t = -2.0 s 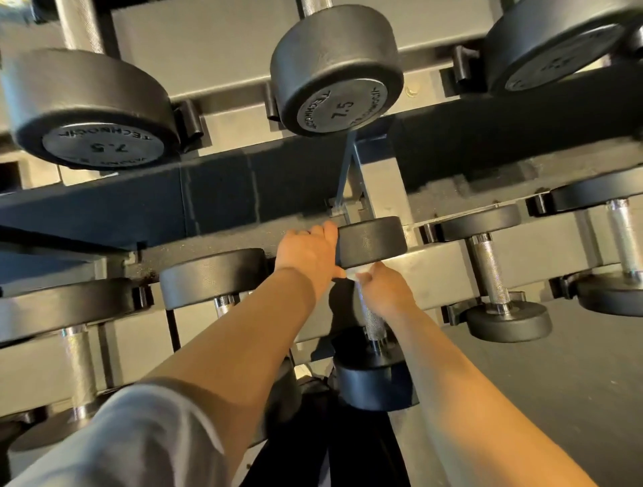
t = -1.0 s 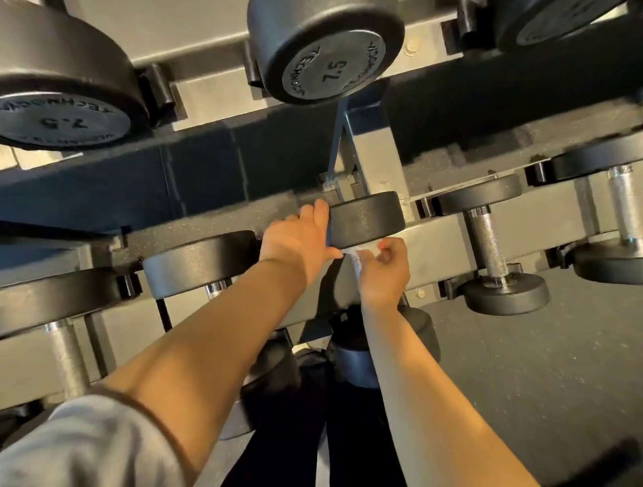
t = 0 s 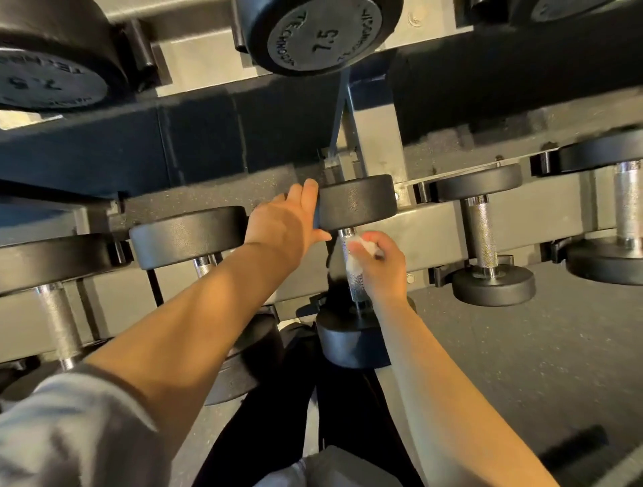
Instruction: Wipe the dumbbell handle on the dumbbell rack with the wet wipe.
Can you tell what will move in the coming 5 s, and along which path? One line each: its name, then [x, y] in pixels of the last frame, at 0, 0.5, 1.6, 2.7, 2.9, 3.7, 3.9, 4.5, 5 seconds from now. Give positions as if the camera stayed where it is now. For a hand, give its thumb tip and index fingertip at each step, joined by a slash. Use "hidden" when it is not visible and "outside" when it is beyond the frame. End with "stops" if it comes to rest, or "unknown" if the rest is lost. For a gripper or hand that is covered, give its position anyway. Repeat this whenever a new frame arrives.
white wet wipe: [363, 248] [357, 247] [328, 248] [368, 260] [371, 281] [325, 247] [332, 259] [209, 347] [217, 302]
left hand: [327, 224]/[309, 169] [327, 224]/[310, 168] [316, 272]/[293, 230] [364, 346]/[337, 307] [365, 345]/[339, 308] [365, 344]/[337, 306] [357, 341]/[333, 307] [227, 372]/[211, 332] [116, 382]/[129, 366]
right hand: [350, 241]/[356, 240] [355, 244]/[348, 228] [338, 249]/[329, 232] [369, 268]/[363, 274] [377, 287]/[370, 290] [345, 261]/[336, 252] [362, 279]/[354, 265] [219, 367]/[208, 349] [221, 308]/[231, 306]

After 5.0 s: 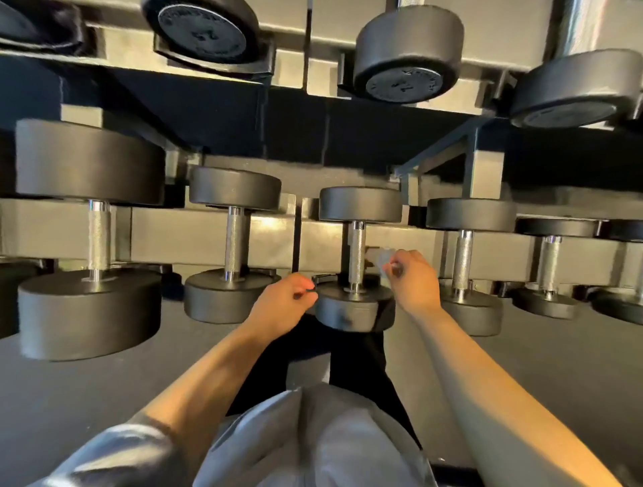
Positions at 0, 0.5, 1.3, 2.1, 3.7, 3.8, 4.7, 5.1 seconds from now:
white wet wipe: [380, 259] [372, 270] [361, 285] [366, 252] [360, 230] [360, 229] [348, 225] [360, 235]
left hand: [313, 294]/[313, 287] [379, 309]/[312, 287] [376, 311]/[318, 286] [373, 311]/[321, 287] [356, 306]/[325, 292] [372, 311]/[320, 287] [359, 313]/[316, 290] [373, 311]/[319, 284]
right hand: [387, 264]/[388, 265] [357, 294]/[343, 296] [373, 295]/[359, 303] [364, 259]/[358, 254] [353, 232]/[360, 226] [352, 232]/[358, 227] [344, 225]/[363, 229] [353, 230]/[357, 227]

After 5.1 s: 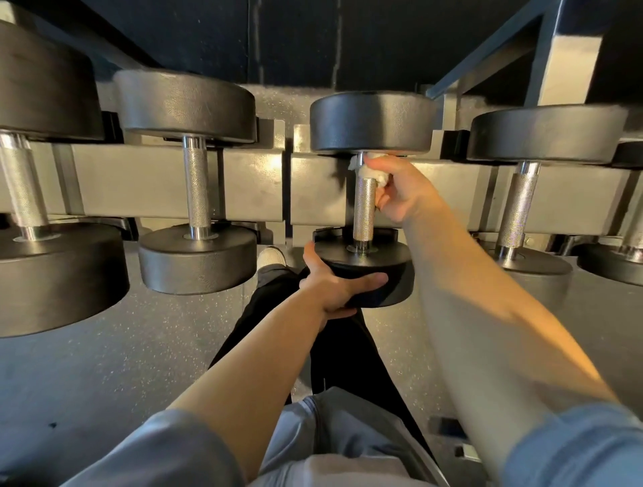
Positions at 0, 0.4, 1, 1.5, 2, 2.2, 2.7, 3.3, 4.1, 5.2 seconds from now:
white wet wipe: [370, 172] [373, 203] [383, 175] [384, 172] [370, 242] [361, 175] [358, 193] [350, 189] [348, 175] [378, 228]
right hand: [361, 165]/[366, 161] [369, 209]/[373, 209] [379, 188]/[380, 187] [388, 179]/[391, 167] [382, 238]/[376, 240] [379, 180]/[366, 173] [357, 211]/[351, 216] [364, 198]/[353, 186] [375, 190]/[368, 179] [377, 230]/[365, 228]

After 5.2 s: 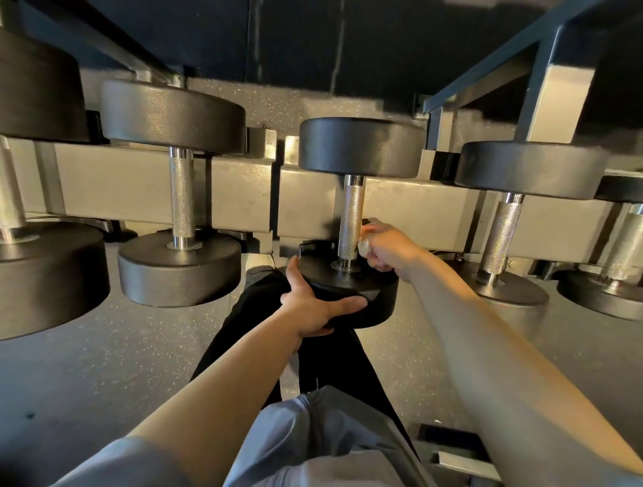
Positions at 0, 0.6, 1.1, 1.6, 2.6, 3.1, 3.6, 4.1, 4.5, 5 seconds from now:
white wet wipe: [364, 246] [357, 240] [356, 272] [205, 234] hidden hidden [193, 245] [203, 249] [207, 245] [176, 182]
left hand: [367, 304]/[300, 252] [367, 302]/[300, 253] [344, 304]/[310, 267] [139, 305]/[116, 272] [66, 288]/[83, 259] [42, 276]/[53, 261] [189, 285]/[153, 241] [194, 291]/[148, 235] [196, 290]/[149, 234] [195, 290]/[154, 234]
right hand: [363, 248]/[351, 245] [359, 234]/[347, 230] [357, 269]/[354, 271] [200, 225]/[212, 220] [167, 246]/[182, 238] [151, 234]/[167, 231] [196, 239]/[198, 250] [200, 239]/[195, 242] [204, 244]/[211, 238] [183, 172]/[180, 165]

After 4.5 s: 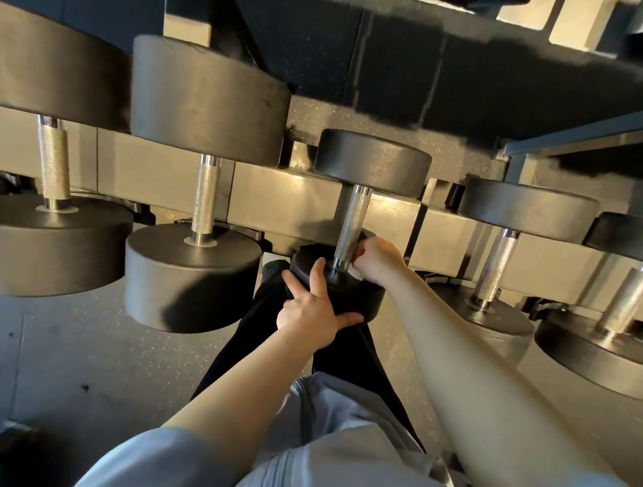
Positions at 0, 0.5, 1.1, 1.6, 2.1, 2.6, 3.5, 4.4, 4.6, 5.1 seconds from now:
white wet wipe: [355, 269] [359, 216] [366, 201] [356, 198] [374, 202] [358, 206] [339, 203] [346, 217] [346, 221] [353, 205]
left hand: [361, 312]/[315, 254] [361, 312]/[319, 255] [354, 312]/[319, 258] [323, 309]/[321, 259] [357, 315]/[322, 258] [355, 313]/[321, 257] [349, 314]/[305, 250] [356, 318]/[305, 249] stops
right hand: [354, 268]/[356, 262] [371, 209]/[365, 202] [371, 194]/[367, 205] [362, 191]/[370, 201] [372, 196]/[369, 194] [368, 193]/[364, 199] [343, 180]/[358, 183] [338, 223]/[351, 216] [357, 224]/[366, 209] [359, 220]/[366, 219]

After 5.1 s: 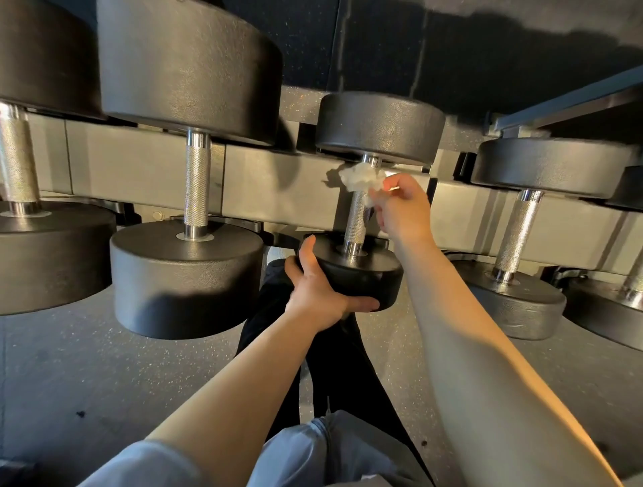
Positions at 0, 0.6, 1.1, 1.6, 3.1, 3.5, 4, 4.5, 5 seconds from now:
white wet wipe: [362, 179] [369, 205] [422, 177] [376, 177] [372, 204] [370, 241] [370, 236] [341, 219] [346, 218]
right hand: [369, 196]/[378, 193] [373, 188]/[378, 180] [421, 177]/[428, 177] [370, 181]/[373, 168] [381, 170]/[364, 181] [367, 238]/[358, 225] [373, 236]/[367, 223] [350, 224]/[347, 222] [359, 223]/[354, 210]

